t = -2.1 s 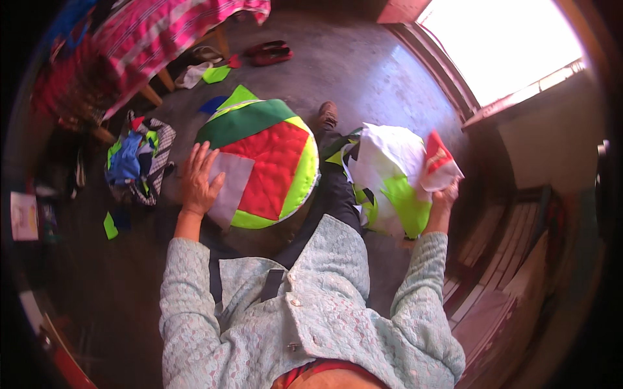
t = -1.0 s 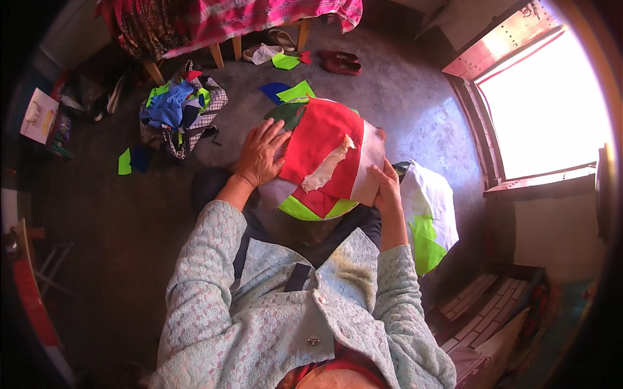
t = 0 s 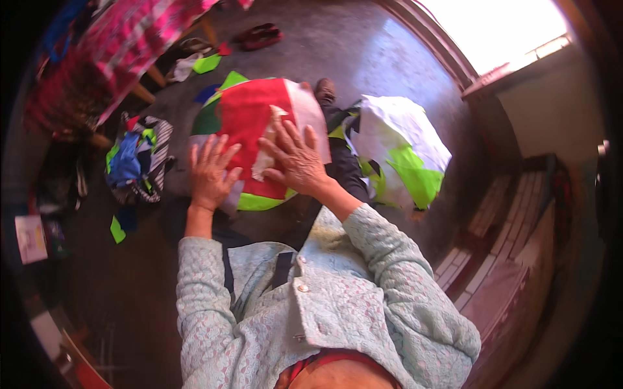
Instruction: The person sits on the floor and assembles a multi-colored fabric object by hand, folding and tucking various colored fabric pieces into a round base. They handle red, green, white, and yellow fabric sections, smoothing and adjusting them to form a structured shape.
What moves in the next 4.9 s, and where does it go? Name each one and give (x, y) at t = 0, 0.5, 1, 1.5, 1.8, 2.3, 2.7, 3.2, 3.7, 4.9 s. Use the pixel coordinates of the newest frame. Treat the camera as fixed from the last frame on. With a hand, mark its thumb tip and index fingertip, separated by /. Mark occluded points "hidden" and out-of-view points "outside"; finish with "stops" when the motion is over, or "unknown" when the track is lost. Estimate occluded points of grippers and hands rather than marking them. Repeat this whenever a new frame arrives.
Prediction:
neon green fabric triangle: (417, 175) (417, 175) (417, 171) (425, 176) (406, 148) (253, 176) (256, 174) stops
white triangular fabric piece: (391, 138) (391, 138) (391, 138) (391, 138) (391, 138) (391, 138) (391, 138) (391, 138) (394, 147) (430, 137)
left hand: (238, 168)/(236, 144) (235, 167)/(235, 144) (233, 167)/(233, 145) (220, 165)/(212, 146) (205, 162)/(200, 150) (210, 160)/(204, 150) (223, 165)/(209, 148) (236, 177)/(224, 164) (232, 175)/(226, 174) (241, 174)/(230, 171)
right hand: (266, 174)/(261, 140) (367, 163)/(375, 146) (400, 184)/(419, 172) (431, 178)/(428, 173) (414, 157)/(417, 147) (257, 222)/(249, 181) (267, 221)/(250, 190) (334, 181)/(338, 159) (409, 170)/(420, 161) (451, 129)/(446, 121)

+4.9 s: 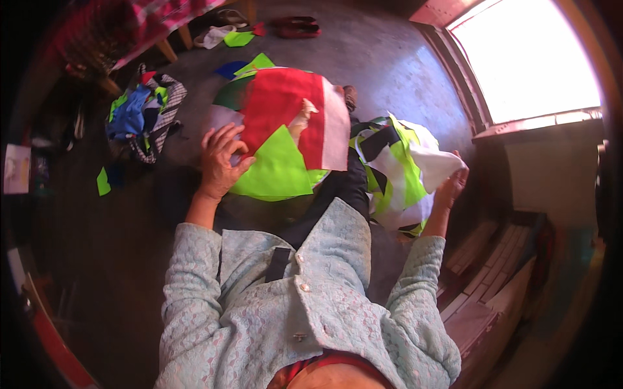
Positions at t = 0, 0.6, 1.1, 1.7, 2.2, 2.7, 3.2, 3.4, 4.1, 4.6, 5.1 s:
white triangular fabric piece: (438, 167) (327, 163) (322, 186) (289, 184) (301, 183) (300, 188) (279, 144) (277, 153) (276, 154) (277, 151) (280, 156)
left hand: (252, 158)/(242, 152) (246, 160)/(242, 147) (282, 204)/(272, 148) (279, 175)/(279, 166) (305, 189)/(288, 190) (278, 199)/(263, 198) (219, 169)/(225, 166) (234, 185)/(239, 183) (228, 205)/(231, 186) (267, 144)/(263, 125) (282, 115)/(278, 104)
right hand: (460, 165)/(457, 157) (386, 151)/(371, 127) (352, 161)/(338, 144) (348, 168)/(351, 146) (285, 218)/(308, 183) (342, 184)/(342, 173) (363, 149)/(354, 136) (341, 173)/(328, 163) (361, 169)/(356, 156) (284, 185)/(280, 157) (282, 187)/(278, 161)

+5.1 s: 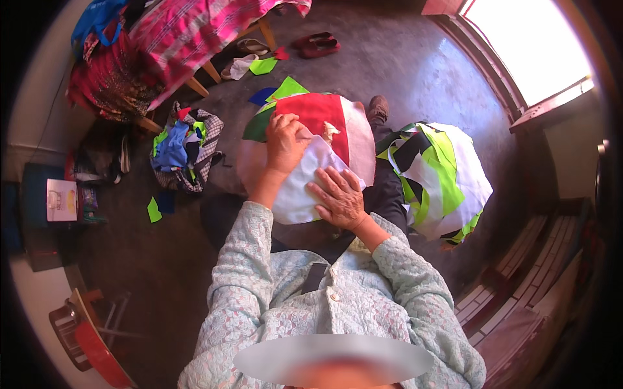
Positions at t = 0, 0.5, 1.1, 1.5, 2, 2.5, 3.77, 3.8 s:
white triangular fabric piece: (308, 181) (316, 182) (307, 200) stops
long white fabric strip: (426, 181) (426, 181) (426, 181) (428, 184) (413, 189) (359, 204) (307, 152) (309, 152)
left hand: (309, 140)/(303, 130) (325, 151)/(322, 127) unknown
right hand: (317, 208)/(310, 184) (311, 208)/(307, 186) (432, 191)/(442, 182) (436, 189)/(440, 191) (433, 198)/(430, 196) (378, 215)/(383, 198) (372, 191)/(379, 172) (372, 189)/(378, 172)

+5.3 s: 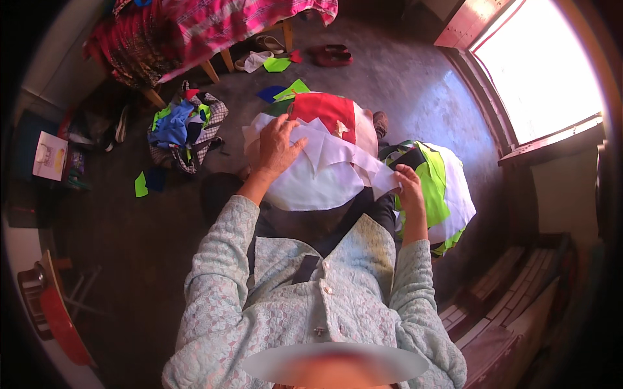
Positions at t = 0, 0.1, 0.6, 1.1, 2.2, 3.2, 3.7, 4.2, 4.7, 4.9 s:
neon green angular fabric piece: (433, 197) (433, 197) (433, 197) (433, 197) (425, 213) (372, 184) (348, 188) (319, 88) (307, 118) (305, 116)
left hand: (301, 138)/(295, 124) (304, 144)/(297, 126) (302, 147)/(295, 126) (330, 156)/(331, 131) (342, 164)/(345, 135) (364, 171)/(381, 173) (358, 175)/(357, 166) (324, 95)/(317, 84) (300, 121)/(290, 111) (301, 121)/(293, 109)
right hand: (395, 173)/(396, 168) (398, 173)/(399, 166) (367, 171)/(379, 150) (331, 183)/(336, 158) (447, 210)/(452, 211) (411, 178)/(407, 163) (402, 182)/(403, 177) (378, 201)/(388, 182) (373, 205)/(385, 184) (373, 207)/(386, 186)

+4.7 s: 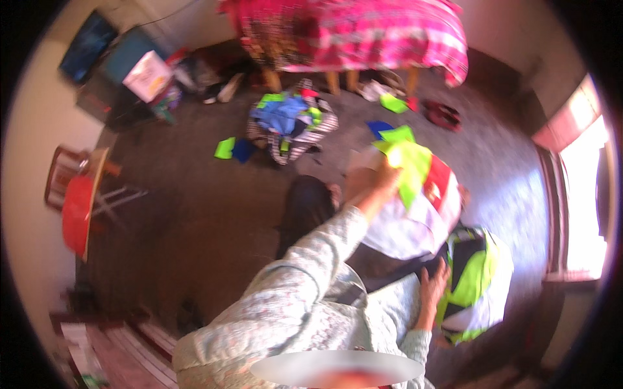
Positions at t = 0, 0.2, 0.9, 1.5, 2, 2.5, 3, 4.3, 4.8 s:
wide white fabric piece: (494, 290) (494, 290) (494, 290) (494, 290) (512, 305) (506, 301) (504, 299) (504, 307) (504, 286)
left hand: (402, 167)/(396, 154) (404, 169)/(401, 154) (393, 172)/(380, 148) (398, 175)/(397, 149) (396, 172)/(394, 147) (399, 175)/(397, 149) (400, 176)/(399, 151) (425, 308)/(445, 295) (429, 224)/(430, 218)
right hand: (424, 271)/(443, 258) (423, 272)/(443, 260) (420, 271)/(440, 259) (416, 269)/(436, 259) (460, 311)/(471, 313) (457, 311)/(463, 315) (462, 313)/(463, 317) (472, 298)/(468, 295) (522, 271)/(520, 268)

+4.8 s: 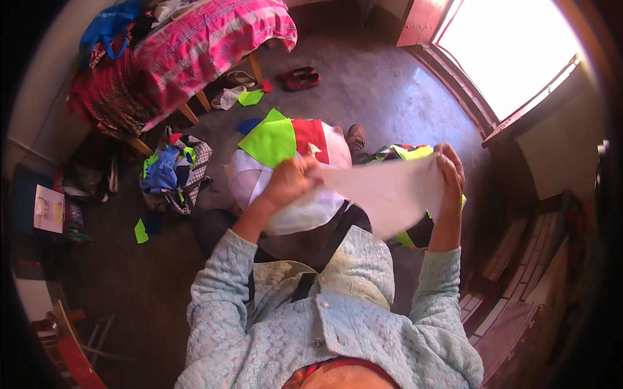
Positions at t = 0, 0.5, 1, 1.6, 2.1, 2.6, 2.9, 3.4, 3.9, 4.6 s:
wide white fabric piece: (389, 193) (298, 133) (293, 147) (295, 149) (306, 151) (309, 153) (308, 153) (300, 147) (305, 146) (306, 151)
left hand: (322, 180)/(320, 175) (244, 135)/(245, 136) (240, 158)/(243, 153) (233, 170)/(238, 159) (294, 164)/(291, 145) unknown
right hand: (441, 154)/(437, 153) (342, 171)/(341, 167) (331, 187)/(331, 178) (344, 191)/(348, 187) (350, 181)/(356, 177) (359, 184)/(366, 178) (376, 185)/(383, 174) (309, 185)/(315, 157) (304, 184)/(311, 157) (303, 186)/(308, 158)

